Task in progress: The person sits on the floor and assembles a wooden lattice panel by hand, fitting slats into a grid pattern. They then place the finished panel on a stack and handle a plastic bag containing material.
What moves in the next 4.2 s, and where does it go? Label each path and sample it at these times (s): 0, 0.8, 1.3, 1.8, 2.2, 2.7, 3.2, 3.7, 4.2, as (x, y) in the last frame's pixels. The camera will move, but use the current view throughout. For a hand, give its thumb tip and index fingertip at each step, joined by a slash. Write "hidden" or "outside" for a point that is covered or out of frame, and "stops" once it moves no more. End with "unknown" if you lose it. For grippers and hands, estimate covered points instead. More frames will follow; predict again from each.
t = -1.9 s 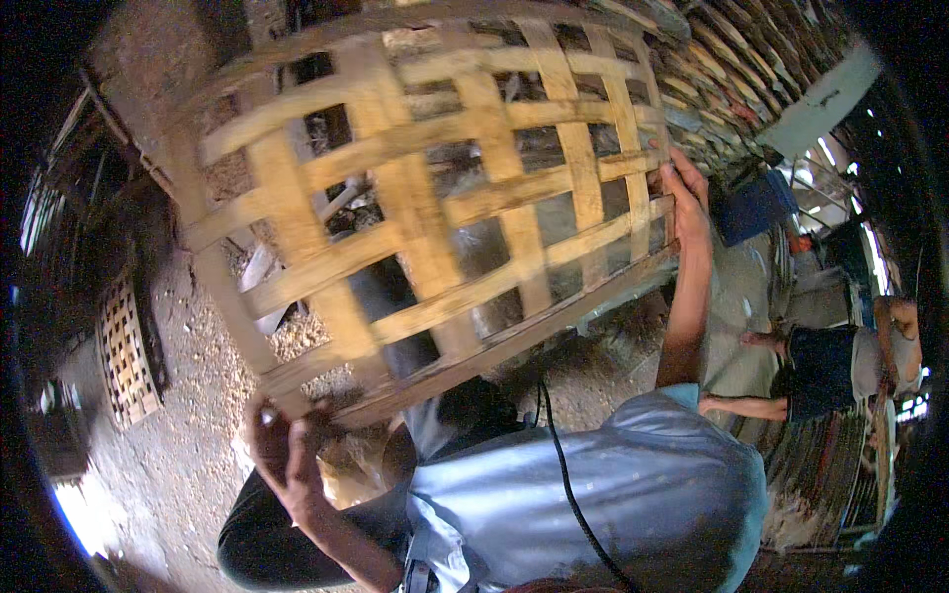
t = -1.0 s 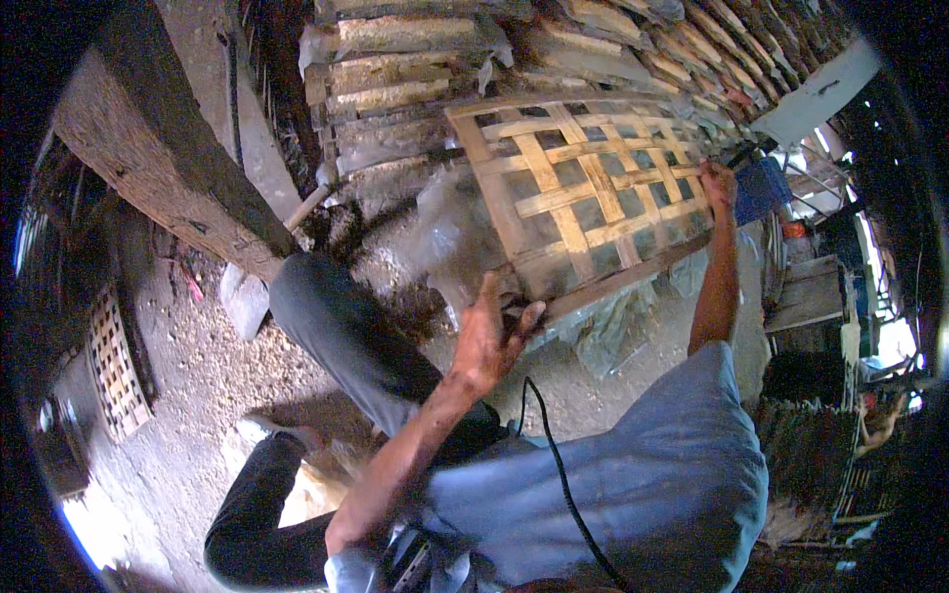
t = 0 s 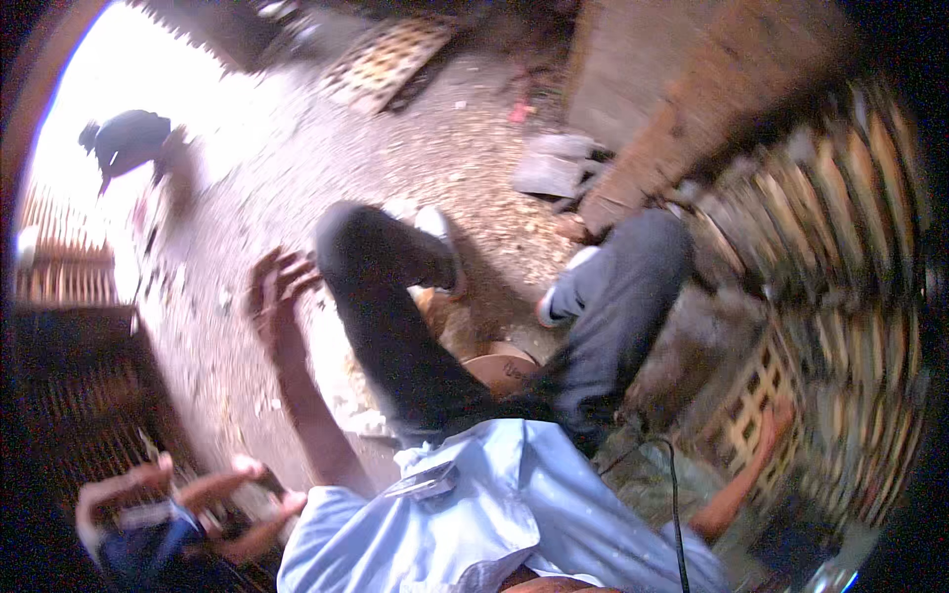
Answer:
woven bamboo lattice panel: (759, 415) (703, 456) stops
left hand: (275, 272)/(279, 249) (523, 195)/(480, 163) (450, 263)/(448, 237) (393, 275)/(398, 258) (559, 294)/(536, 280) (513, 316)/(525, 294) (531, 354)/(528, 336) (425, 277)/(410, 281) (417, 290)/(398, 271)
right hand: (771, 402)/(782, 396) (539, 185)/(487, 181) (520, 184)/(526, 174) (675, 239)/(683, 225) (601, 255)/(612, 257) (550, 279)/(568, 291) (533, 205)/(545, 197) (557, 177)/(569, 178) (520, 205)/(518, 192)

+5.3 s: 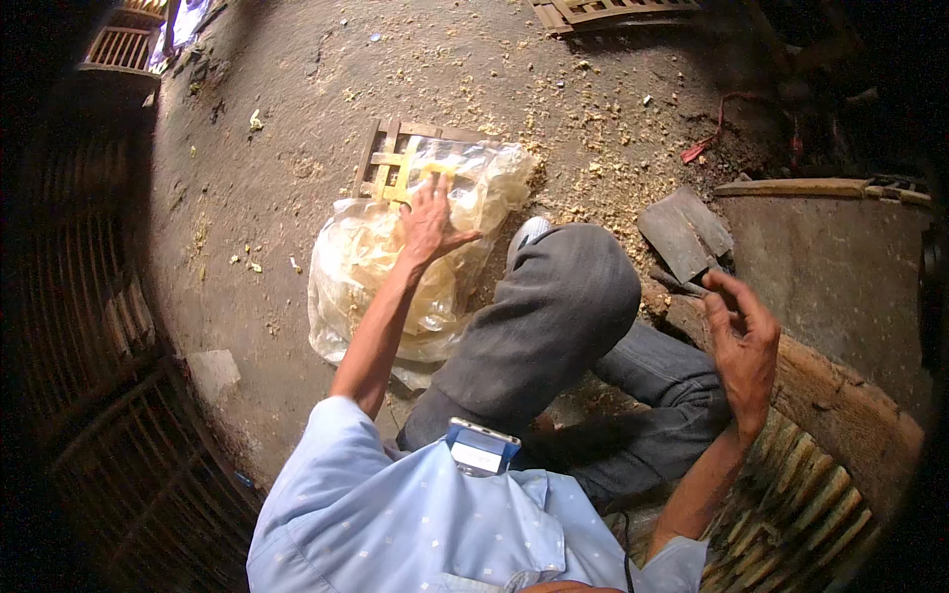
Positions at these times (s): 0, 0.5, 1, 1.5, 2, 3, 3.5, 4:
stack of woven bamboo panels: (615, 9) (615, 9) (615, 9) (615, 9) (659, 5) (562, 94) (448, 165) (461, 169)
bundle of crumpled yellowish plastic sheets: (400, 267) (386, 297) (369, 335) (369, 335) (369, 335) (369, 335) (369, 335) (381, 368)
left hand: (473, 233)/(442, 176) (426, 294)/(426, 277) (451, 222)/(442, 211) (542, 41)/(529, 43) (574, 18)/(551, 18) (508, 208)/(494, 200) (478, 291)/(471, 276) (419, 341)/(400, 316)
right hand: (713, 296)/(717, 276) (691, 289)/(699, 272) (680, 263)/(684, 236) (633, 156)/(641, 161) (624, 147)/(635, 155) (631, 157)/(618, 156) (579, 156)/(576, 155) (565, 155)/(570, 152)

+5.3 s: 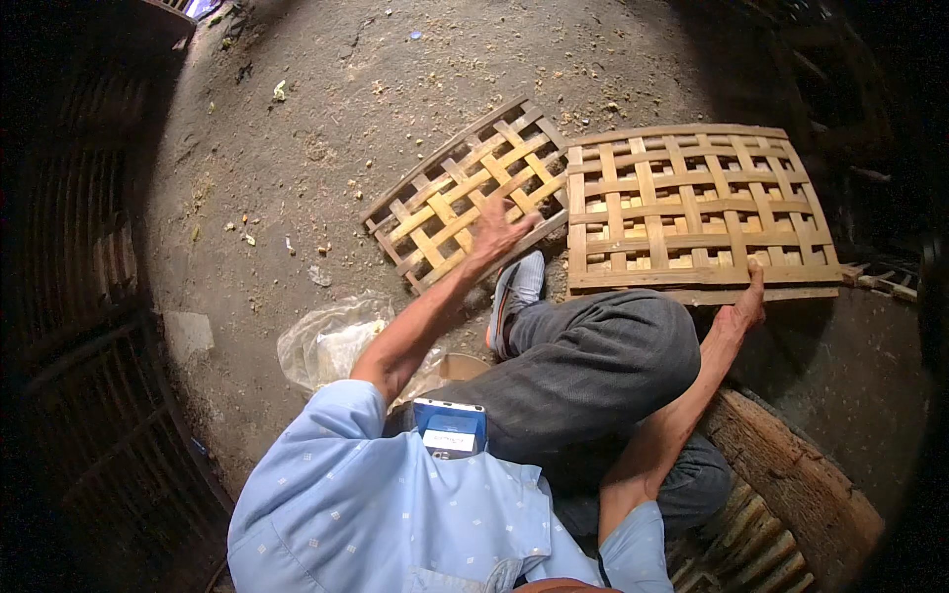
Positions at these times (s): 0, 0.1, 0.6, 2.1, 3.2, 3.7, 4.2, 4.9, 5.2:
stack of woven bamboo panels: (694, 208) (708, 200) (540, 172) (536, 207) (530, 202) (530, 202) hidden hidden hidden
bundle of crumpled yellowish plastic sheets: (341, 344) (341, 344) (341, 344) (341, 344) (344, 355) (506, 186) (546, 211) (569, 207) (569, 207)
left hand: (530, 226)/(516, 212) (585, 204)/(594, 223) (442, 212)/(442, 209) (436, 228)/(423, 237) (333, 341)/(324, 335) (538, 189)/(540, 175) (515, 286)/(498, 238) (544, 277)/(525, 260) (588, 238)/(548, 242)
right hand: (755, 261)/(753, 264) (769, 259)/(765, 257) (603, 199)/(606, 204) (579, 260)/(589, 276) (622, 234)/(620, 238) (684, 237)/(677, 234) (721, 269)/(731, 252) (691, 218)/(713, 193) (712, 230)/(730, 209)

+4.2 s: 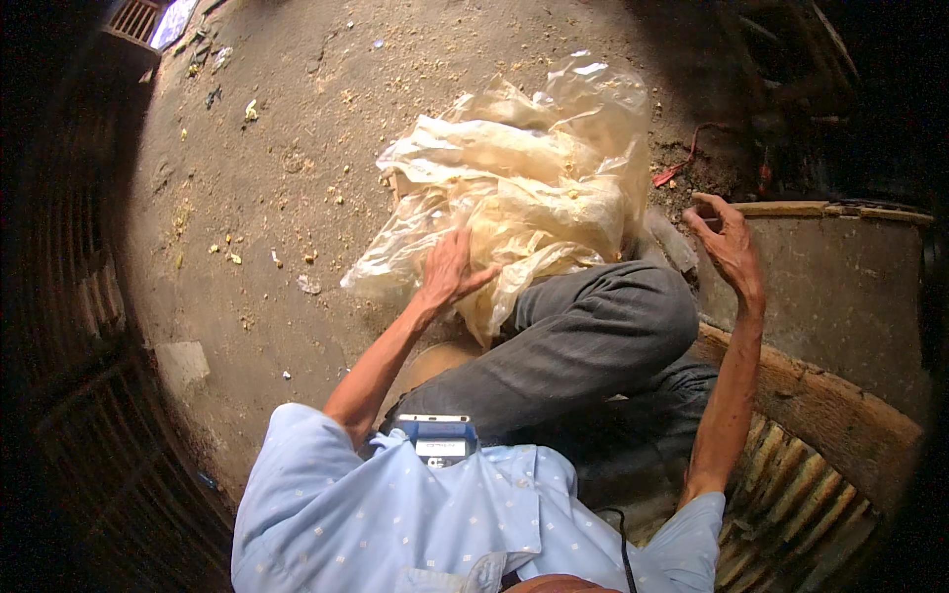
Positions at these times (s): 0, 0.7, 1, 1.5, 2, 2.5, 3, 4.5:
bundle of crumpled yellowish plastic sheets: (512, 193) (670, 279) stops
translucent plastic sheet: hidden (490, 193) (478, 182) (484, 181) (626, 196) (643, 214) (684, 226) (612, 168)
left hand: (494, 271)/(470, 228) (521, 260)/(499, 248) (556, 215)/(519, 226) (558, 208)/(544, 214) (698, 172)/(702, 161) (624, 138)/(626, 117) (735, 162)/(736, 158) (646, 14)/outside
right hand: (687, 215)/(694, 199) (648, 172)/(666, 147) (670, 179)/(685, 158) (692, 219)/(707, 205) (731, 162)/(748, 131) (768, 206)/(761, 204) (746, 201)/(755, 179) (693, 220)/(711, 220)

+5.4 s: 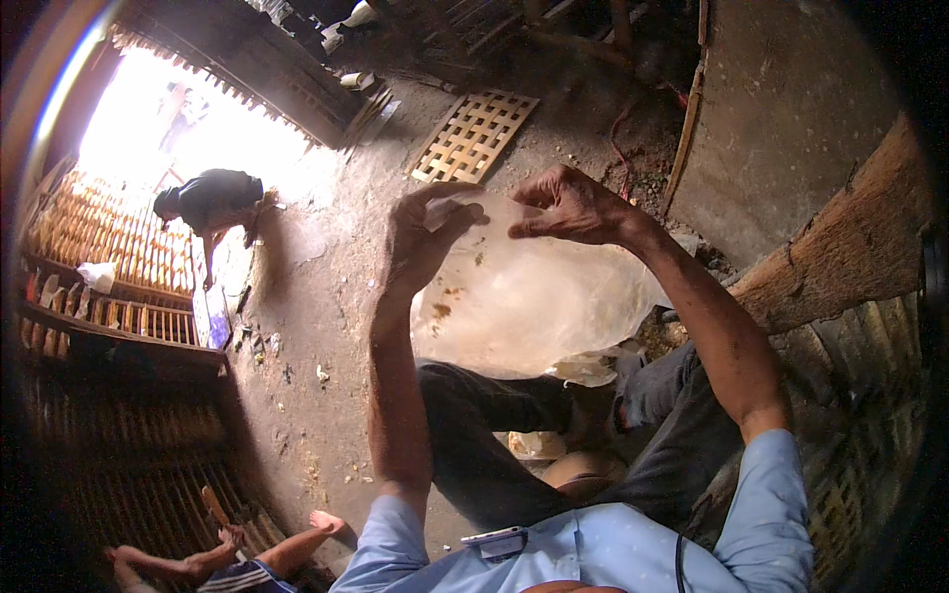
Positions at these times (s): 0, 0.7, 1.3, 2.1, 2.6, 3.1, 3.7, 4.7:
translucent plastic sheet: (519, 289) (530, 265) (520, 257) (517, 277) (536, 274) (517, 266) (511, 274) (557, 267)
left hand: (471, 206)/(475, 192) (393, 185)/(394, 178) (421, 198)/(422, 189) (528, 241)/(487, 151) (495, 223)/(483, 229) (447, 225)/(445, 224) (457, 233)/(439, 197) (512, 198)/(516, 199)
right hand: (514, 240)/(521, 212) (608, 246)/(621, 233) (579, 248)/(598, 226) (537, 243)/(531, 241) (625, 230)/(627, 218) (601, 224)/(620, 209) (558, 209)/(557, 201) (538, 187)/(544, 189)

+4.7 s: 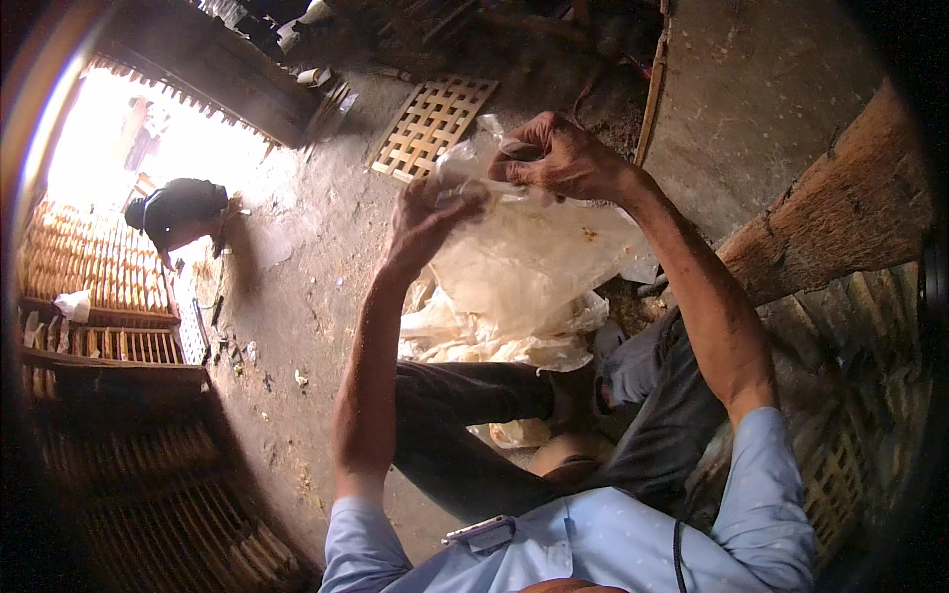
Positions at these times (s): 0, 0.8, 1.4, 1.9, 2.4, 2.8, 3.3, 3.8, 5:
translucent plastic sheet: (519, 252) (473, 195) (476, 189) (463, 195) (446, 198) (474, 262) (479, 262) (472, 263) (398, 278)
left hand: (465, 184)/(473, 184) (372, 150)/(389, 163) (403, 162)/(410, 170) (393, 183)/(410, 167) (354, 179)/(351, 159) (458, 173)/(444, 160) (426, 162)/(426, 151) (411, 188)/(421, 178) (309, 207)/(319, 194)
right hand: (492, 169)/(500, 171) (509, 182)/(512, 163) (546, 158)/(547, 147) (520, 191)/(522, 172) (526, 121)/(517, 128) (473, 180)/(472, 179) (450, 183)/(459, 186) (451, 218)/(452, 199) (434, 251)/(424, 191)

